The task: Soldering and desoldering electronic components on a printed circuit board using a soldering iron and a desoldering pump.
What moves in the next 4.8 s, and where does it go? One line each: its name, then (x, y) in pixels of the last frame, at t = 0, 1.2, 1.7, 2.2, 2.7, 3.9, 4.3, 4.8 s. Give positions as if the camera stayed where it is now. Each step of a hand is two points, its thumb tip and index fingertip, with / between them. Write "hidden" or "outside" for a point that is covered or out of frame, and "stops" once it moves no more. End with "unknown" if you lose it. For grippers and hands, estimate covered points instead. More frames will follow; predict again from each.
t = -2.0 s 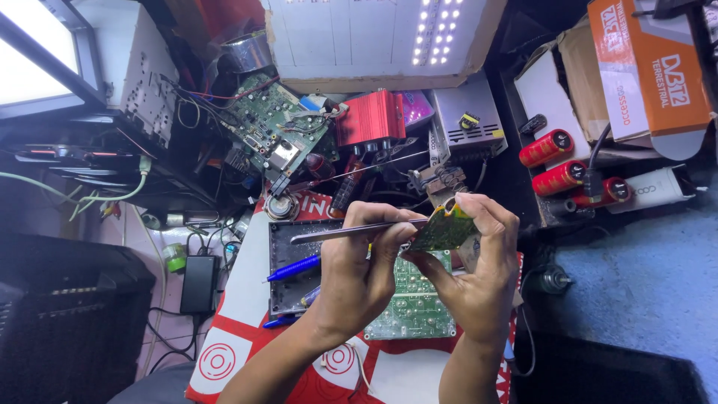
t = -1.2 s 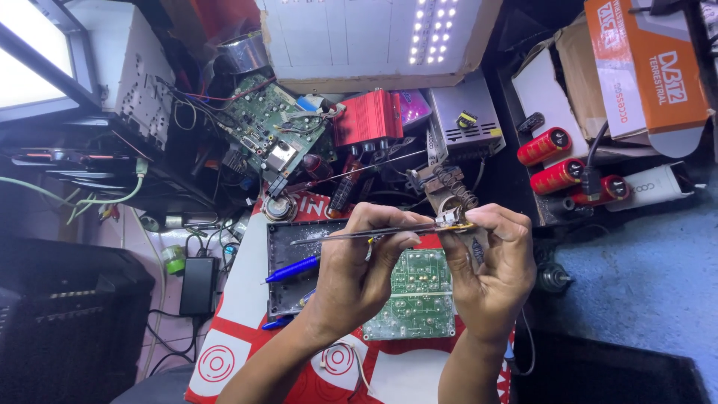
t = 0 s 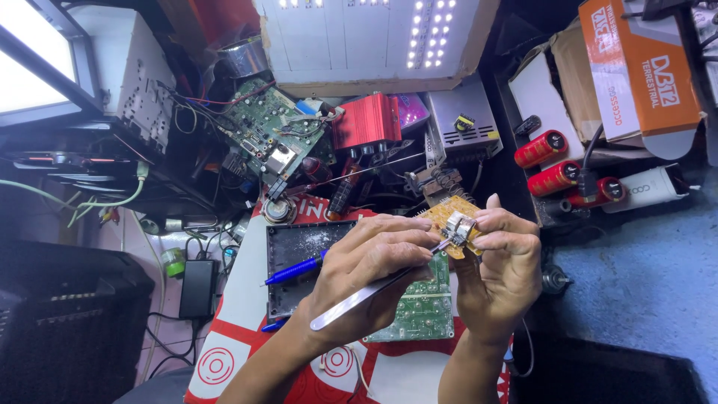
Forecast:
small green and tan circuit board: (453, 223) (449, 231) (429, 240) (430, 242) (428, 243) (390, 262) (383, 268) (382, 269)
metal tweezers: (376, 287) (376, 299) (341, 198) (348, 187) (347, 189) (331, 216) stops
left hand: (425, 270)/(428, 262) (422, 273)/(427, 273) (389, 205)/(387, 209) (388, 196)/(388, 201) (388, 198)/(391, 204) (360, 227)/(360, 234) (355, 232)/(358, 237) (354, 233)/(356, 238)
right hand: (459, 251)/(481, 244) (458, 251)/(480, 242) (422, 247)/(446, 214) (419, 258)/(439, 225) (418, 260)/(438, 224) (427, 289)/(441, 236) (433, 294)/(445, 241) (476, 334)/(487, 307)

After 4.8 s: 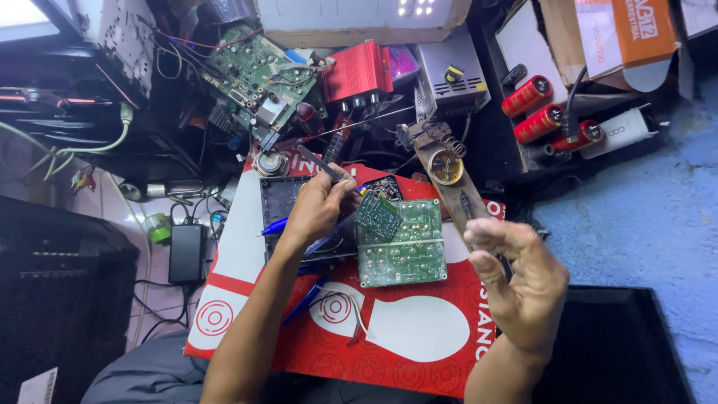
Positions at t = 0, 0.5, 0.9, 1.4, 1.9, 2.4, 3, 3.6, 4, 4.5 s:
blue-handled soldering iron: (482, 238) (481, 253) (480, 253) (500, 263) (461, 186) (453, 186) (449, 201) (451, 212) (448, 211) (442, 224)
right hand: (475, 252)/(484, 229) (499, 289)/(470, 284) (501, 275)/(476, 270) (536, 284)/(517, 272) (495, 196)/(476, 185) (473, 186)/(466, 182) (456, 203)/(460, 198) (470, 204)/(455, 212) (466, 202)/(450, 210) (442, 215)/(450, 220)

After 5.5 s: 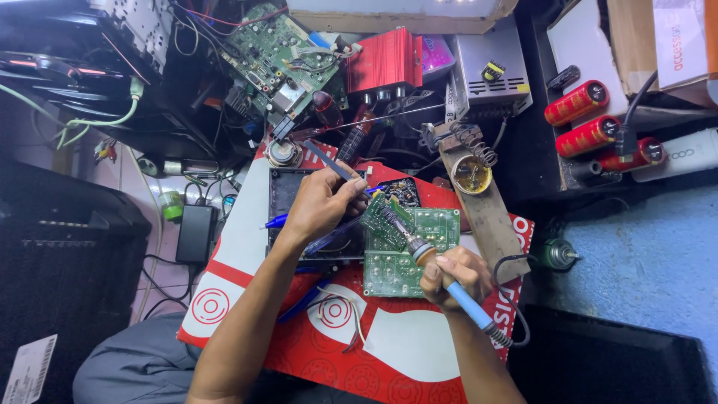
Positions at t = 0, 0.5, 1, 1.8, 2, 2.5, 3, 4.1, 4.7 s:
blue-handled soldering iron: (434, 265) (430, 264) (431, 264) (459, 247) (459, 248) (439, 259) (428, 266) (431, 264) (434, 263)
right hand: (430, 263)/(438, 262) (426, 263)/(435, 262) (429, 267)/(434, 262) (471, 241)/(465, 246) (472, 241)/(465, 247) (440, 258)/(445, 258) (423, 269)/(429, 262) (430, 269)/(434, 265) (433, 266)/(437, 266)

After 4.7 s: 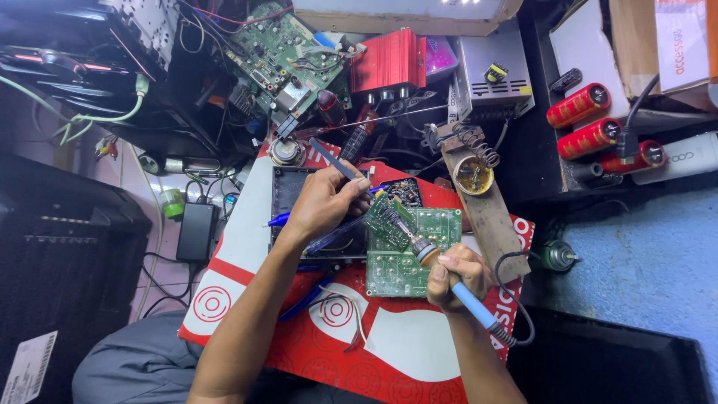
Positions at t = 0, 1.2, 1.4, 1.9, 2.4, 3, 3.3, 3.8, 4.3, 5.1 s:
right hand: (436, 265)/(440, 265) (414, 266)/(431, 259) (425, 267)/(433, 261) (426, 267)/(432, 262) (423, 268)/(430, 263) (418, 268)/(426, 261) (424, 269)/(431, 263) (425, 267)/(431, 262) (425, 267)/(431, 262) (418, 269)/(423, 266)

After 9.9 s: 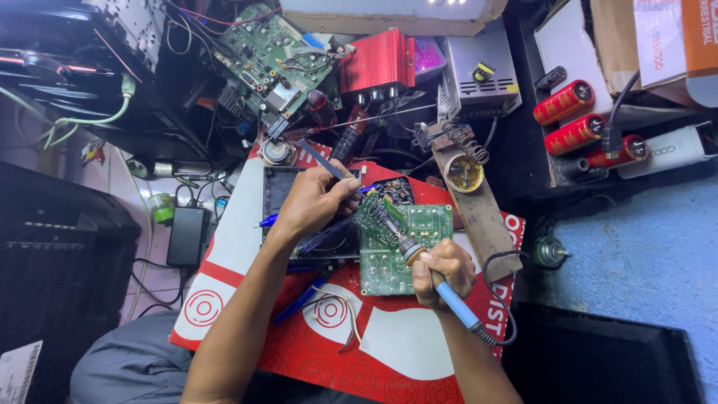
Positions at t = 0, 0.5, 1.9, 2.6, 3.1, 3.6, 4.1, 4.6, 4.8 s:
small green and tan circuit board: (381, 219) (382, 219) (385, 227) (384, 228) (388, 226) (410, 229) (414, 220) stops
metal tweezers: (331, 166) (331, 167) (342, 172) (342, 172) (345, 175) (366, 238) (382, 281) stops
blue-handled soldering iron: (422, 261) (421, 261) (427, 234) (410, 220) (418, 213) (437, 214) (442, 213) stops
left hand: (358, 180)/(359, 188) (357, 180)/(360, 188) (364, 183)/(365, 191) (367, 187)/(368, 193) (373, 189)/(375, 194) (396, 223)/(401, 221) (403, 247)/(409, 239) stops
right hand: (419, 259)/(423, 262) (419, 257)/(421, 262) (402, 250)/(423, 229) (372, 249)/(397, 219) (379, 242)/(405, 213) (388, 237)/(423, 217) (394, 229)/(428, 222) (398, 235)/(435, 225) (393, 237)/(433, 227)

